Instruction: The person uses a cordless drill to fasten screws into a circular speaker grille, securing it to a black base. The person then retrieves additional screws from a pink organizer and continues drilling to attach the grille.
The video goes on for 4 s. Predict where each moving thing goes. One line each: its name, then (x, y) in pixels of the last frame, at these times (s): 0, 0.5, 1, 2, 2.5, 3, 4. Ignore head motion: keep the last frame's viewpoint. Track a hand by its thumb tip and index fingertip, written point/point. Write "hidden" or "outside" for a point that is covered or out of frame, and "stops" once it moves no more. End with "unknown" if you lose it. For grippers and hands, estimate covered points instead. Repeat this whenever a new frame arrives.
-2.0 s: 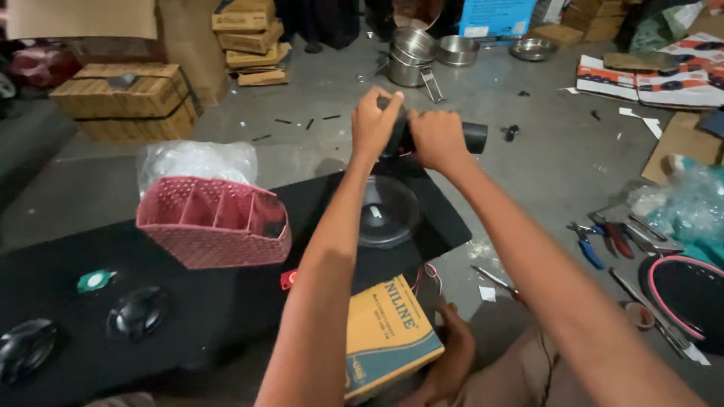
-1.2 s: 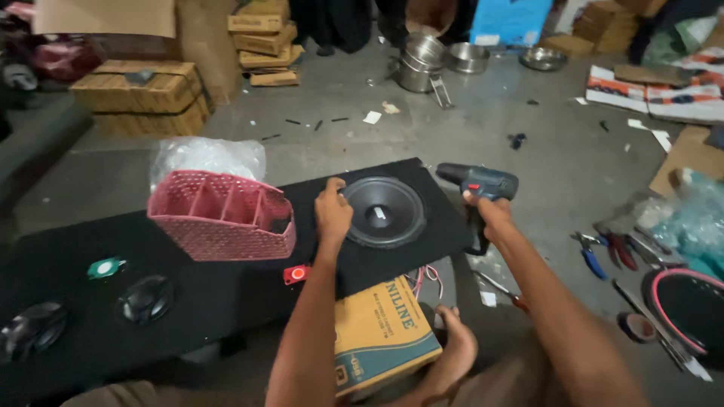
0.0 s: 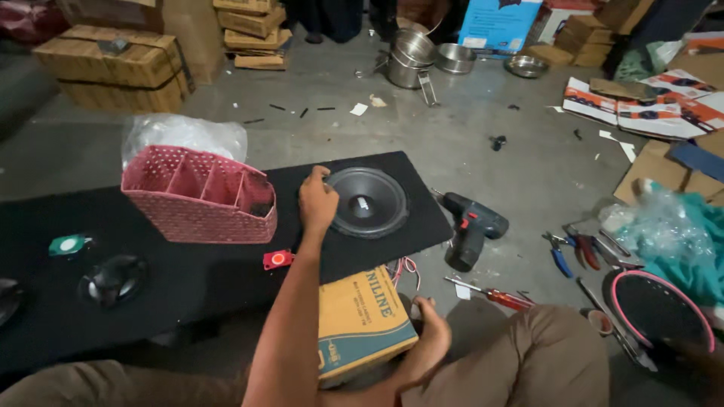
round black speaker grille with pink ring: (661, 313) (659, 306) (659, 303) (449, 160) (456, 169) (421, 192) (395, 199)
left hand: (330, 189)/(329, 174) (328, 183)/(328, 172) (331, 183)/(330, 173) (337, 177)/(332, 172) (340, 174)/(334, 171) (346, 173)/(353, 184) (351, 182)/(336, 192)
right hand: (641, 303)/(663, 312) (641, 314)/(660, 322) (669, 305)/(690, 312) (491, 147)/(485, 143) (496, 154)/(490, 152) (463, 173)/(457, 177) (405, 296)/(382, 275)

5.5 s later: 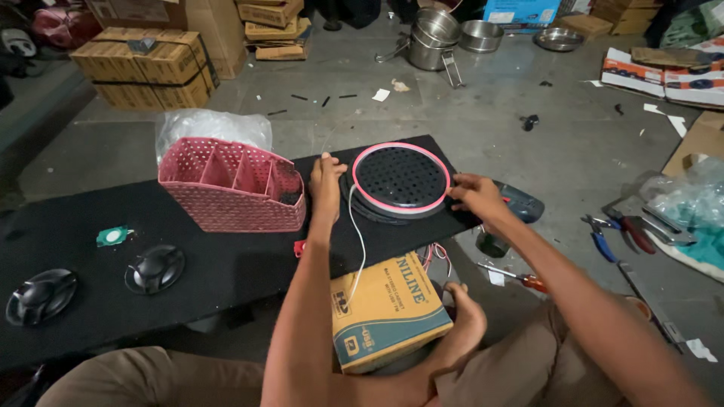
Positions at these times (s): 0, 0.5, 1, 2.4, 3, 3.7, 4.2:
left hand: (323, 154)/(336, 157) (349, 164)/(339, 157) (346, 167)/(335, 162) (361, 217)/(345, 207) (332, 222)/(331, 216) (347, 208)/(352, 200) (343, 211)/(346, 204)
right hand: (450, 190)/(451, 178) (430, 177)/(445, 172) (434, 180)/(447, 168) (431, 186)/(443, 173) (438, 180)/(446, 171) (487, 213)/(498, 209) (491, 202)/(509, 209)

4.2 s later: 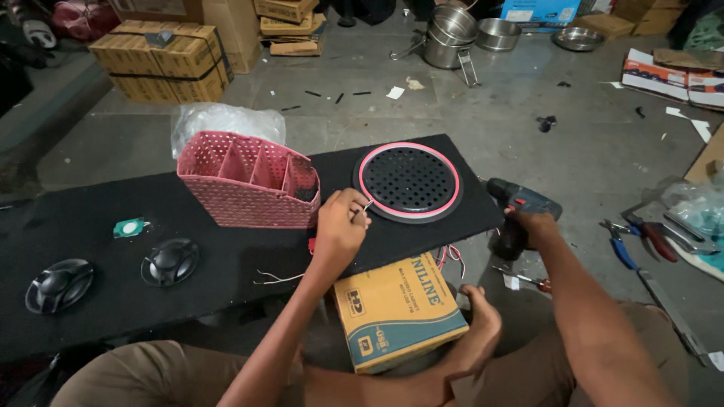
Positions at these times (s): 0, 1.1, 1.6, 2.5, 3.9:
left hand: (359, 212)/(363, 205) (372, 221)/(369, 197) (373, 223)/(369, 205) (371, 222)/(369, 209) (424, 203)/(424, 197)
right hand: (507, 208)/(524, 216) (453, 165)/(455, 169) (450, 172)/(456, 174) (458, 173)/(459, 172) (498, 216)/(507, 218)

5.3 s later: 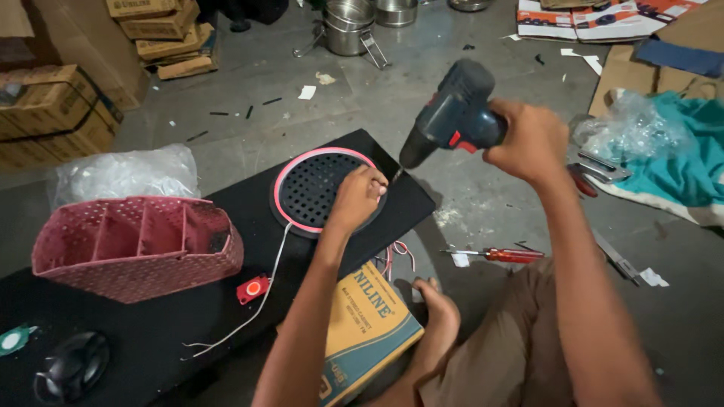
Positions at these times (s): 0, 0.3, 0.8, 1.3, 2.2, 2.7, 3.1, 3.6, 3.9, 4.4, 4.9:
dark blue cordless drill: (464, 116) (452, 119) (438, 122) (421, 125) (399, 119) (388, 106) (386, 111) stops
left hand: (376, 182)/(382, 181) (378, 185)/(382, 184) (379, 187)/(380, 183) (379, 188)/(382, 180) (364, 140)/(367, 124) (388, 109)/(383, 89) (394, 98)/(385, 92) (394, 101)/(387, 94) stops
right hand: (491, 151)/(489, 107) (482, 154)/(478, 110) (475, 149)/(461, 114) (461, 138)/(442, 111) (420, 137)/(415, 111) (413, 125)/(406, 100) (410, 118)/(405, 103) (411, 115)/(407, 103) stops

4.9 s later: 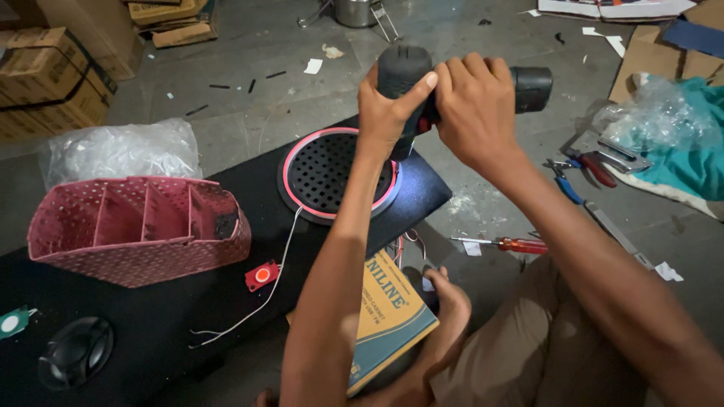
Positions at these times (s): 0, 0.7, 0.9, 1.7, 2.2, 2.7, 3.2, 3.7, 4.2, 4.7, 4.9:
right hand: (446, 98)/(444, 84) (448, 102)/(446, 89) (447, 100)/(449, 87) (449, 102)/(448, 88) (453, 101)/(450, 89) (456, 98)/(454, 91) (456, 99)/(452, 90) (457, 99)/(451, 89) (440, 105)/(439, 83) (426, 132)/(441, 81) (433, 132)/(444, 84)

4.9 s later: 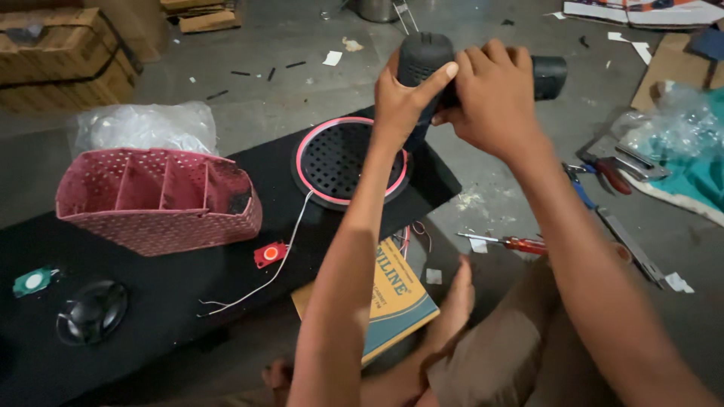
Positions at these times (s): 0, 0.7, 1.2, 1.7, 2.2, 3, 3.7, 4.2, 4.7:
dark blue cordless drill: (447, 83) (480, 84) (511, 67) (512, 66) (508, 72) (502, 79) (500, 81) (491, 83) (478, 86)
left hand: (451, 69)/(437, 57) (396, 141)/(403, 145) (412, 160)/(407, 156) (333, 54)/(314, 4) (240, 153)/(233, 148) (247, 186)/(241, 185) (242, 194)/(238, 190) (254, 186)/(245, 180) (416, 62)/(425, 76)
right hand: (446, 122)/(460, 74) (478, 106)/(498, 72) (504, 96)/(532, 61) (505, 97)/(533, 62) (496, 100)/(527, 66) (495, 102)/(519, 64) (498, 105)/(518, 58) (491, 109)/(506, 63) (475, 116)/(490, 66)

